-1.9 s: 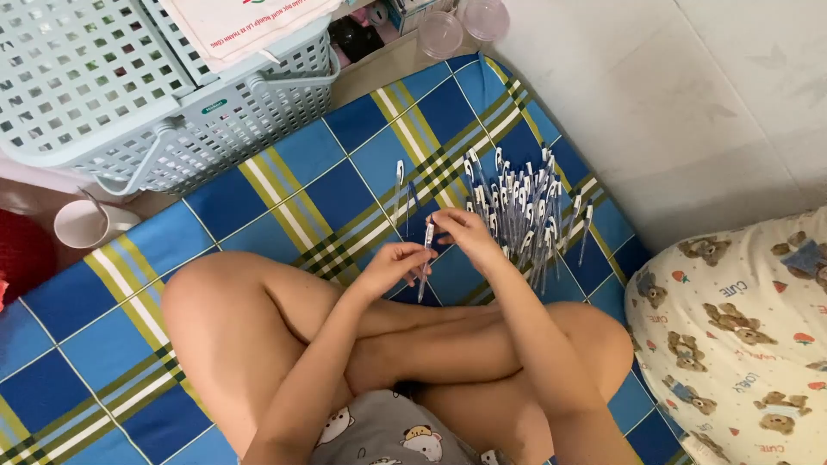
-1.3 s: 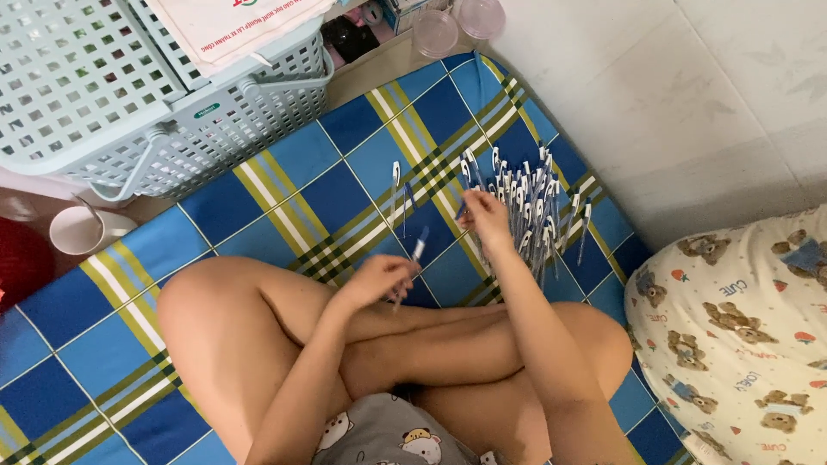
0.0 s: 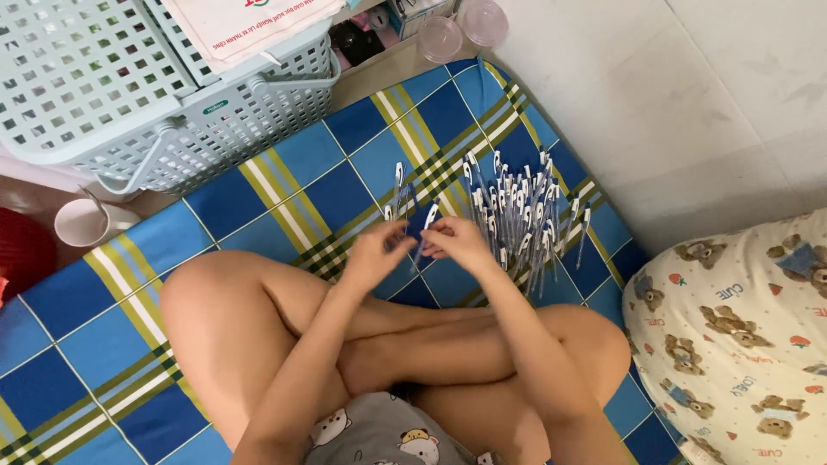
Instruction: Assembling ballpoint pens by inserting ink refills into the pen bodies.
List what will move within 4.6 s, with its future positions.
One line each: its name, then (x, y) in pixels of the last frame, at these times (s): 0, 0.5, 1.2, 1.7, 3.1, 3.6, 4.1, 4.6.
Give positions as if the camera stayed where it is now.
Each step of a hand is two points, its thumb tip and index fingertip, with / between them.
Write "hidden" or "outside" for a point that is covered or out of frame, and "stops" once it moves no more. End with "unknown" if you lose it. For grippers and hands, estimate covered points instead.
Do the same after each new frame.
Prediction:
clear pen with white clip: (424, 236) (414, 255) (407, 264) (406, 248) (385, 227) stops
clear pen with white clip: hidden hidden hidden hidden (453, 226) (408, 269) (408, 281) (407, 265)
left hand: (417, 239)/(410, 224) (426, 269)/(424, 250) (423, 273)/(423, 263) (418, 254)/(413, 220) (413, 242)/(408, 231) (426, 262)/(420, 256) (420, 267)/(417, 246) (414, 248)/(407, 220)
right hand: (422, 234)/(428, 234) (433, 212)/(433, 218) (510, 177)/(506, 184) (458, 210)/(470, 209) (451, 236)/(454, 233) (420, 231)/(423, 229) (471, 192)/(472, 185) (465, 205)/(467, 202)

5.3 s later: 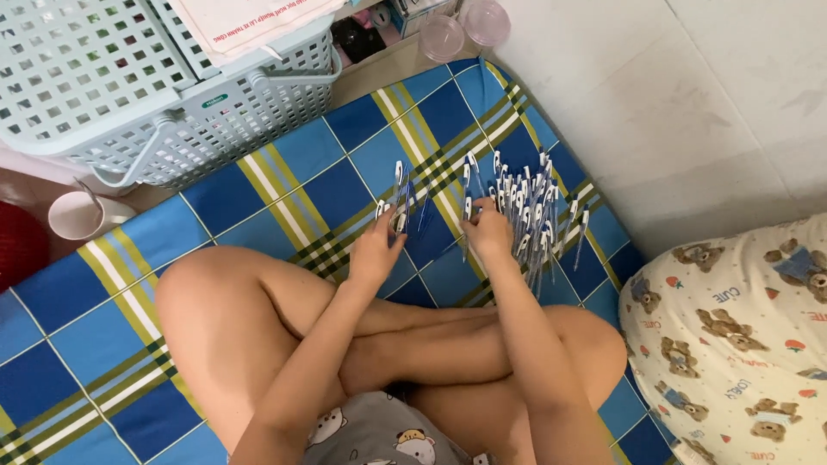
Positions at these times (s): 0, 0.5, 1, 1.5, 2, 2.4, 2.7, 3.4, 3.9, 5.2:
clear pen with white clip: (467, 227) (421, 256) (420, 263) (407, 264) (399, 252) (361, 223) (368, 225) stops
clear pen with white clip: (467, 185) (467, 185) (467, 185) (467, 185) (467, 185) (467, 185) (467, 185) (467, 185) (461, 214) (405, 255)
left hand: (404, 236)/(394, 208) (426, 260)/(425, 240) (424, 269)/(426, 251) (411, 272)/(415, 248) (402, 251)/(405, 221) (364, 236)/(360, 212) (429, 293)/(426, 287) (459, 302)/(454, 305) (452, 303)/(456, 303) (417, 249)/(414, 241)
right hand: (463, 222)/(475, 206) (423, 231)/(428, 225) (433, 217)/(431, 222) (457, 196)/(462, 192) (472, 287)/(471, 296) (475, 301)/(482, 303) (450, 312)/(477, 300) (461, 214)/(464, 215) (455, 225)/(465, 233) (420, 220)/(422, 227)

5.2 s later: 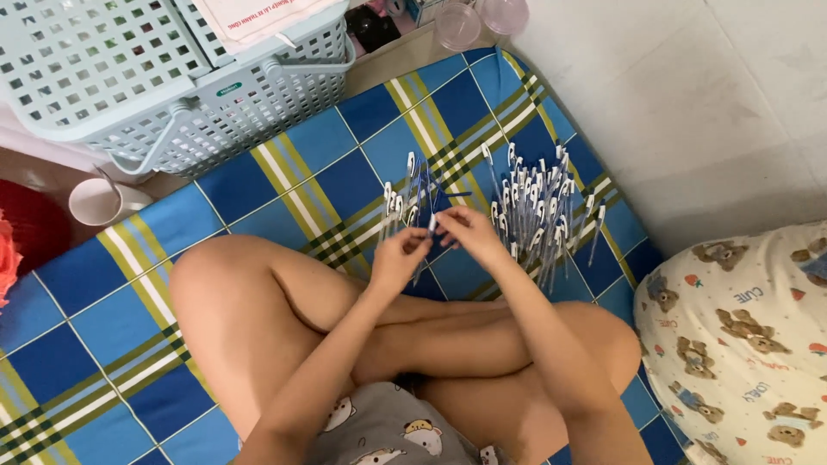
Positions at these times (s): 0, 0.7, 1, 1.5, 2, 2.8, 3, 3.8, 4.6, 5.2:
clear pen with white clip: (425, 247) (423, 270) (414, 277) (428, 246) (426, 215) hidden hidden hidden hidden hidden
clear pen with white clip: hidden hidden hidden hidden (493, 226) (436, 246) (426, 254) (424, 268) (419, 251) (372, 215)
clear pen with white clip: hidden hidden hidden hidden hidden hidden hidden hidden (501, 238) (469, 272)
short blue pen plunger: hidden hidden hidden hidden hidden hidden hidden (476, 200) (464, 220) hidden
left hand: (431, 242)/(429, 234) (427, 264)/(430, 258) (418, 273)/(425, 268) (436, 240)/(437, 235) (430, 201)/(428, 202) (441, 257)/(434, 243) (434, 263)/(428, 246) (429, 280)/(428, 264) (418, 256)/(421, 221) (375, 226)/(368, 206)
right hand: (436, 213)/(437, 220) (470, 192)/(471, 203) (506, 175)/(502, 186) (468, 185)/(467, 191) (486, 203)/(492, 204) (429, 229)/(437, 230) (424, 234)/(430, 236) (489, 183)/(486, 187) (494, 224)/(506, 230) (451, 238)/(459, 254)

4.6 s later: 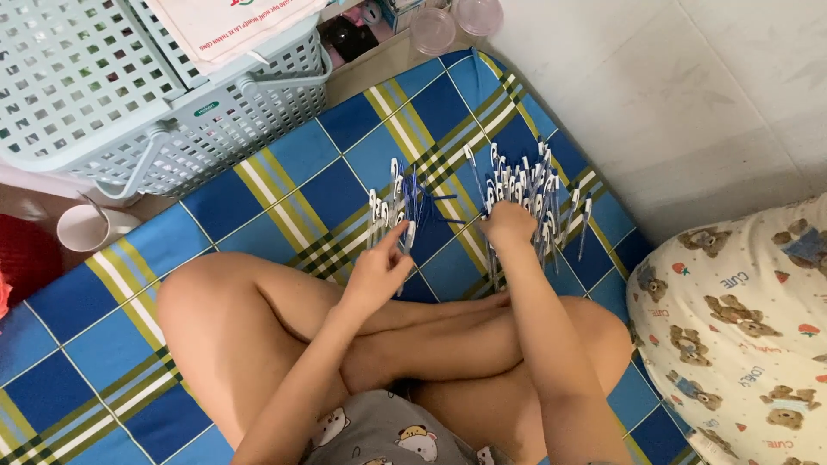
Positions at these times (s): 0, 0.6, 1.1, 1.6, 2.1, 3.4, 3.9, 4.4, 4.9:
clear pen with white clip: (406, 254) (359, 221) hidden hidden hidden hidden hidden hidden hidden
clear pen with white clip: (490, 236) (458, 272) (418, 246) (408, 253) (416, 271) (395, 207) hidden hidden hidden
clear pen with white clip: hidden hidden hidden hidden hidden hidden (485, 249) (413, 260) (418, 271)
left hand: (405, 260)/(407, 225) (363, 232)/(355, 213) (424, 248)/(415, 226) (417, 258)/(417, 238) (422, 274)/(425, 262) (396, 210)/(394, 193) (387, 221)/(386, 214) (421, 254)/(420, 245) (423, 264)/(428, 257)
right hand: (481, 223)/(494, 228) (438, 240)/(448, 255) (424, 224)/(424, 224) (427, 209)/(422, 214) (477, 177)/(473, 187) (477, 223)/(487, 225) (478, 239)/(485, 239) (423, 221)/(427, 224) (502, 166)/(496, 168)

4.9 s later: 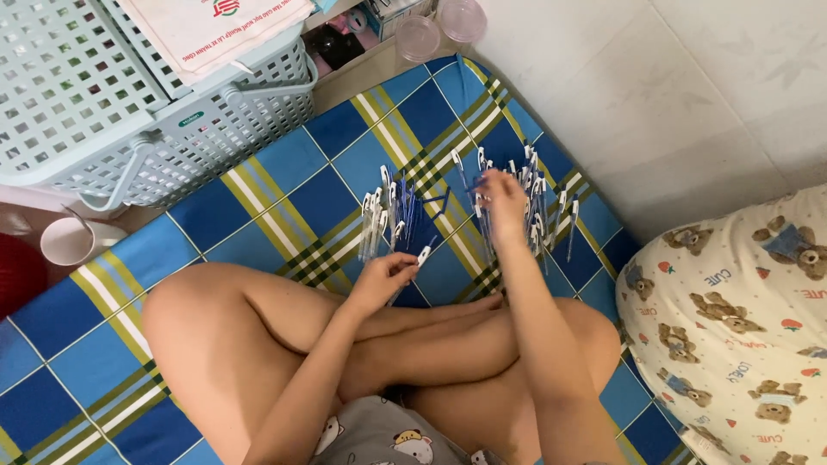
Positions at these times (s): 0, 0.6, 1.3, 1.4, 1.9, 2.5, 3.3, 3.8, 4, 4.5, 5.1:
clear pen with white clip: (410, 275) (407, 252) (371, 230) (371, 231) hidden hidden hidden hidden hidden hidden hidden
clear pen with white clip: (463, 178) (464, 178) (441, 186) (430, 194) (389, 257) (403, 270) (402, 270) (401, 274) (407, 254) (407, 255) (377, 225)
clear pen with white clip: hidden hidden hidden hidden hidden hidden hidden hidden hidden (521, 200) (442, 211)
left hand: (414, 268)/(419, 261) (411, 237)/(406, 213) (381, 239)/(369, 220) (382, 236)/(369, 222) (386, 235)/(393, 231) (408, 259)/(414, 252) (405, 258)/(409, 250) (407, 263)/(407, 254) (411, 236)/(399, 217) (410, 239)/(395, 218) (389, 220)/(377, 206)
right hand: (490, 169)/(484, 172) (460, 196)/(467, 191) (448, 209)/(439, 211) (436, 217)/(427, 221) (401, 245)/(400, 249) (408, 231)/(413, 238) (409, 225)/(409, 229) (448, 186)/(447, 192) (486, 173)/(493, 174) (517, 190)/(521, 190) (448, 230)/(447, 222)

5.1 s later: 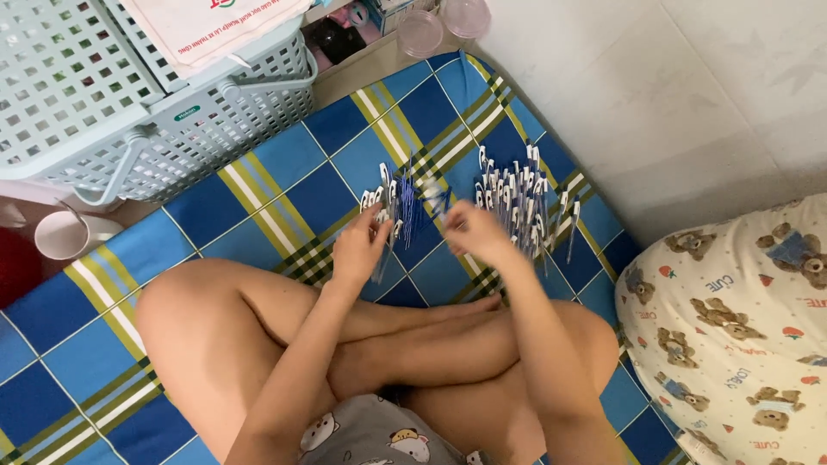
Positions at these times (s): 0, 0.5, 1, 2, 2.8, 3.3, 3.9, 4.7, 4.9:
clear pen with white clip: (443, 213) (399, 256) (401, 273) (388, 254) (342, 220) stops
clear pen with white clip: hidden hidden hidden (526, 208) (388, 244) (408, 268) (418, 255) (365, 224) (364, 224)
left hand: (389, 221)/(378, 206) (408, 254)/(406, 242) (413, 266)/(414, 258) (397, 251)/(393, 223) (396, 237)/(393, 239) (411, 259)/(411, 256) (421, 240)/(409, 213) (371, 235)/(360, 217) (369, 224)/(357, 207)
right hand: (449, 232)/(448, 224) (408, 220)/(409, 222) (456, 184)/(448, 193) (528, 204)/(531, 199) (399, 253)/(399, 245) (424, 212)/(416, 214) (480, 181)/(486, 179) (510, 188)/(516, 190) (504, 191)/(517, 192)

